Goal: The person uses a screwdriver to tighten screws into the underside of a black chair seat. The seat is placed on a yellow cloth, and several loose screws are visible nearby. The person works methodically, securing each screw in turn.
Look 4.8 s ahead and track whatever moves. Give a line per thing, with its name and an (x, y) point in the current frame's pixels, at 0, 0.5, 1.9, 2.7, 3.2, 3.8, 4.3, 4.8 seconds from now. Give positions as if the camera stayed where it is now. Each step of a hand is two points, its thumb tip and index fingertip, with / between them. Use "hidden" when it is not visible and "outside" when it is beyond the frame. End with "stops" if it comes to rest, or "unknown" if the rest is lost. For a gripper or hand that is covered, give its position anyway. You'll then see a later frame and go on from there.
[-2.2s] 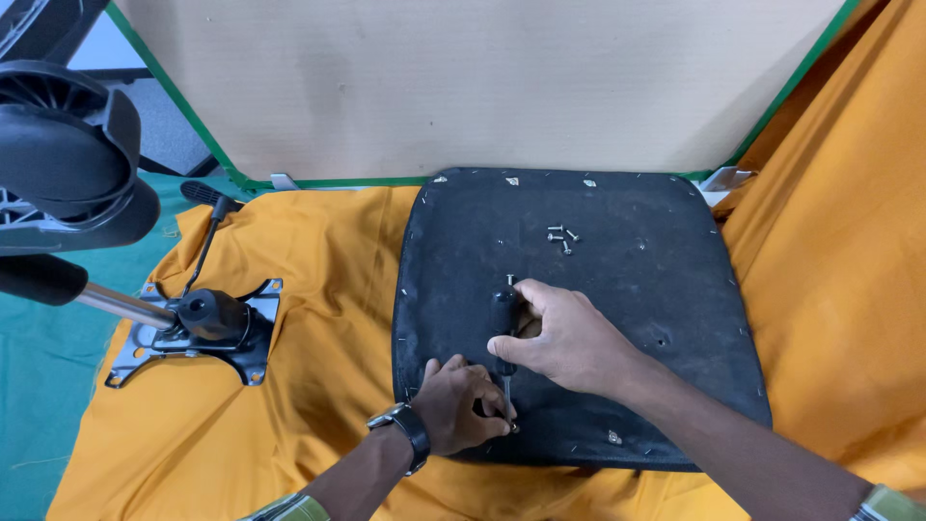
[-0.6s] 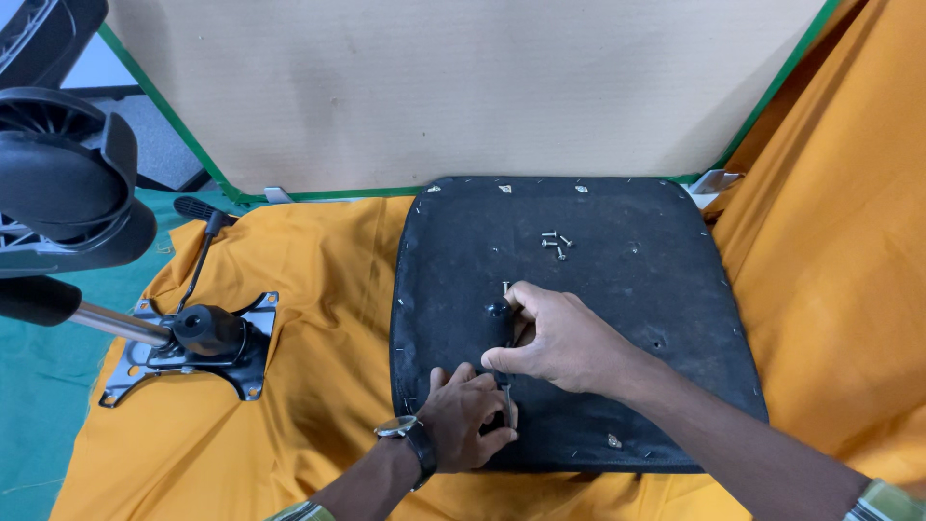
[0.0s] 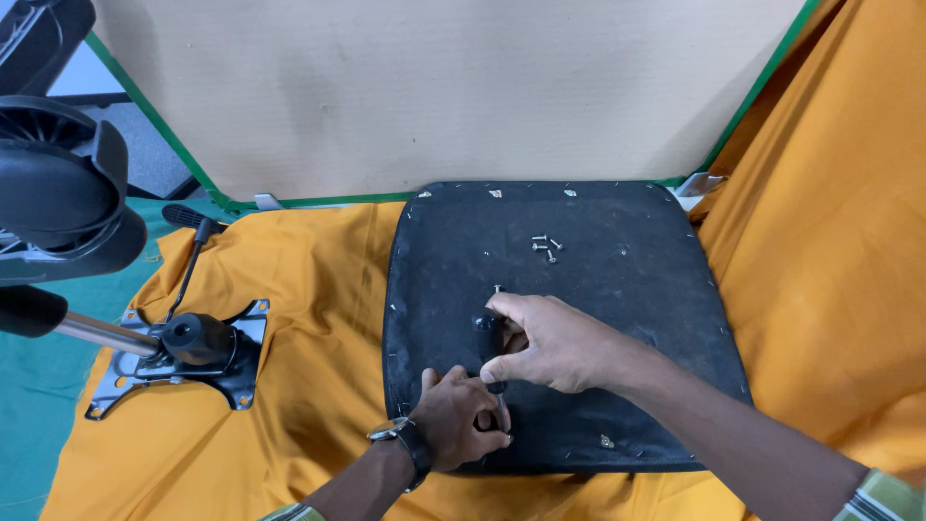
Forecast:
black-handled screwdriver: (493, 362) (497, 366) (501, 369) (511, 371) (504, 372) (508, 366) (502, 368) (499, 387)
left hand: (505, 446)/(498, 437) (506, 446)/(506, 440) (509, 446)/(494, 441) (481, 441)/(494, 428) (495, 446)/(489, 439) (500, 437)/(492, 432) (496, 440)/(492, 435) (473, 418)/(486, 399)
right hand: (482, 377)/(487, 313) (502, 392)/(484, 366) (502, 377)/(493, 359) (513, 361)/(501, 327) (507, 365)/(495, 329) (499, 358)/(494, 319) (491, 370)/(499, 354) (509, 405)/(480, 377)

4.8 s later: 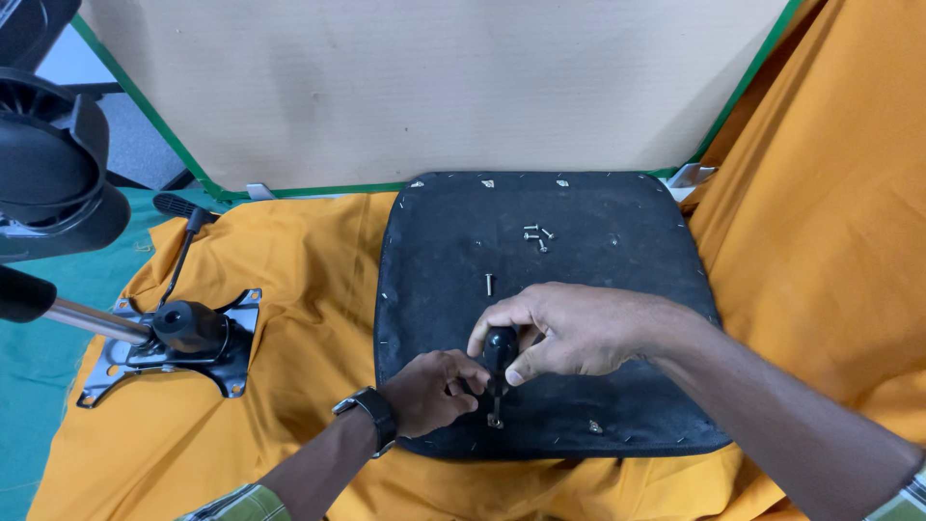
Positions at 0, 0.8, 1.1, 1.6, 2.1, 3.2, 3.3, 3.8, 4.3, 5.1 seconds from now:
black-handled screwdriver: (499, 368) (506, 368) (503, 364) (497, 362) (491, 361) (505, 361) (503, 358) (493, 359) (493, 357) (502, 348)
left hand: (473, 402)/(487, 384) (508, 404)/(487, 397) (503, 406)/(488, 399) (493, 404)/(484, 377) (498, 388)/(493, 379) (529, 381)/(496, 362) (530, 390)/(497, 364) (493, 395)/(503, 372) (510, 385)/(507, 347) (506, 380)/(498, 364)
right hand: (510, 384)/(481, 359) (479, 320)/(527, 341) (479, 333)/(498, 339) (476, 347)/(483, 306) (488, 360)/(459, 333) (470, 339)/(492, 324) (479, 343)/(495, 303) (491, 351)/(464, 310) (483, 353)/(460, 307) (488, 317)/(497, 297)

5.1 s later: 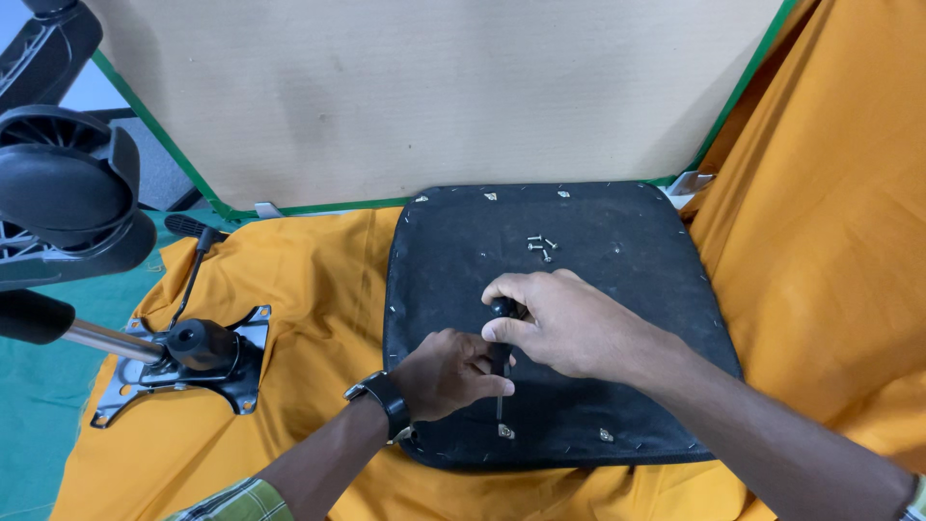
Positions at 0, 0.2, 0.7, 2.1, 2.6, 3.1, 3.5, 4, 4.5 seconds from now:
black-handled screwdriver: (501, 359) (501, 358) (501, 359) (503, 360) (506, 363) (508, 363) (514, 369) (520, 370) (523, 377)
left hand: (506, 391)/(498, 375) (510, 394)/(504, 381) (510, 396)/(504, 381) (509, 400)/(499, 379) (505, 441)/(501, 436) (514, 441)/(507, 433) (508, 443)/(507, 433) (505, 388)/(522, 366) (537, 406)/(505, 379)
right hand: (485, 328)/(495, 308) (483, 332)/(491, 308) (484, 332)/(492, 307) (486, 332)/(493, 306) (489, 339)/(496, 314) (488, 342)/(495, 317) (511, 359)/(509, 321) (532, 366)/(498, 342) (495, 355)/(525, 345)

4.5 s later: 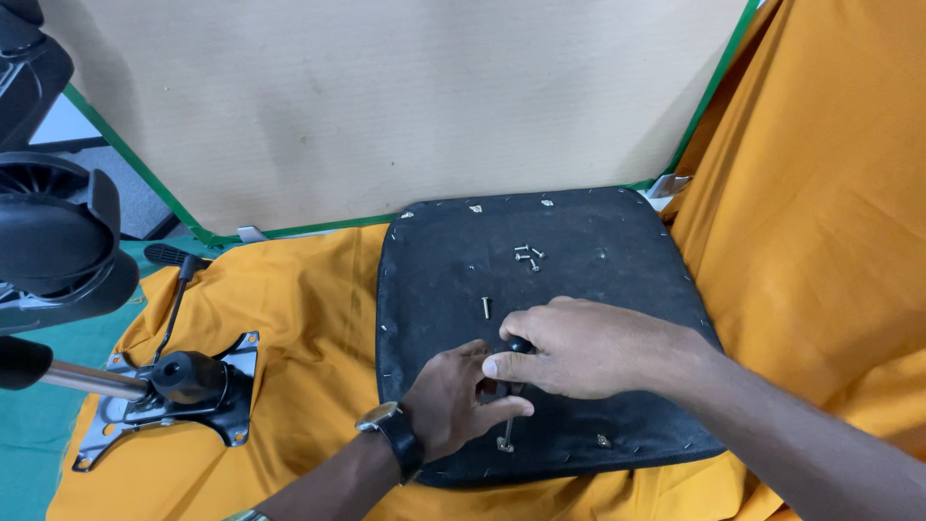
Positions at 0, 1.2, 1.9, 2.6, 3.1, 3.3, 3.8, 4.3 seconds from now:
black-handled screwdriver: (514, 384) (507, 424) (499, 392) (487, 403) (491, 386) (503, 387) (510, 384) (514, 386)
left hand: (529, 412)/(497, 387) (505, 455)/(506, 439) (528, 426)/(500, 394) (495, 442)/(513, 378) (504, 424)/(483, 401) (511, 426)/(498, 397) (530, 422)/(492, 388) (537, 427)/(494, 396)
right hand: (485, 364)/(514, 351) (522, 450)/(462, 425) (472, 381)/(500, 363) (490, 417)/(437, 370) (473, 395)/(495, 354) (463, 385)/(496, 350) (473, 346)/(488, 354) (484, 349)/(536, 363)

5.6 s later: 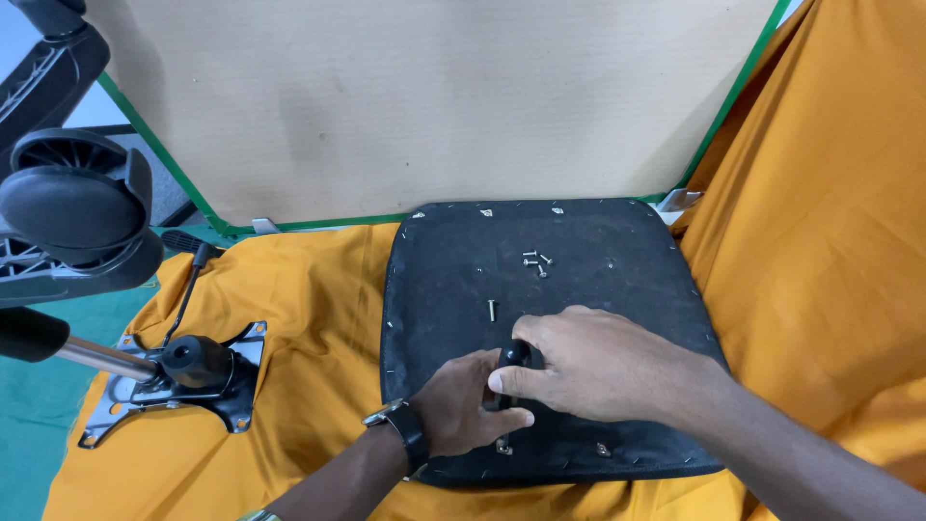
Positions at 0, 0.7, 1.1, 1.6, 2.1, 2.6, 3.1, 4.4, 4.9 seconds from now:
left hand: (529, 420)/(513, 385) (515, 423)/(502, 390) (517, 424)/(520, 400) (531, 435)/(499, 403) (534, 421)/(504, 401) (500, 417)/(499, 395) (505, 431)/(491, 410) (504, 426)/(507, 406) (531, 419)/(491, 387)
right hand: (499, 381)/(543, 374) (517, 373)/(512, 335) (545, 392)/(477, 360) (510, 393)/(548, 380) (489, 362)/(530, 378) (513, 388)/(494, 370) (508, 396)/(492, 371) (504, 385)/(460, 370) (479, 357)/(525, 357)

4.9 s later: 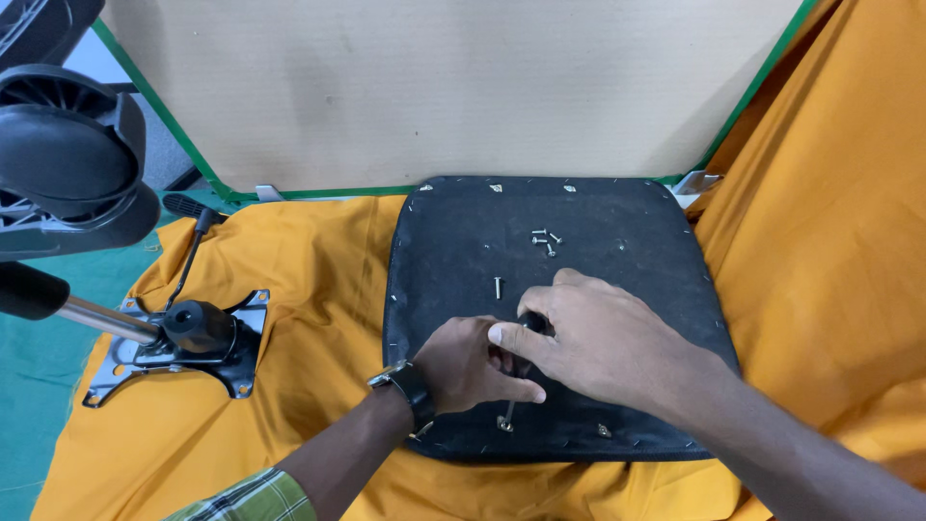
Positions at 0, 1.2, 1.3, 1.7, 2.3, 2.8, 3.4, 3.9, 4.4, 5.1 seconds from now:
black-handled screwdriver: (521, 362) (516, 366) (515, 367) (520, 367) (526, 362) (525, 363) (528, 360) (530, 359) (531, 364) (537, 340)
left hand: (542, 399)/(502, 366) (508, 409)/(499, 392) (509, 407)/(498, 392) (539, 397)/(508, 373) (517, 396)/(500, 381) (536, 395)/(508, 375) (525, 400)/(523, 370) (540, 391)/(518, 367) (523, 412)/(512, 371) (504, 439)/(517, 431)
right hand: (494, 334)/(540, 336) (530, 372)/(480, 339) (515, 373)/(487, 333) (489, 350)/(506, 329) (522, 348)/(510, 293) (493, 337)/(526, 304) (522, 337)/(524, 304) (509, 342)/(539, 332) (513, 335)/(539, 313) (525, 313)/(553, 305)

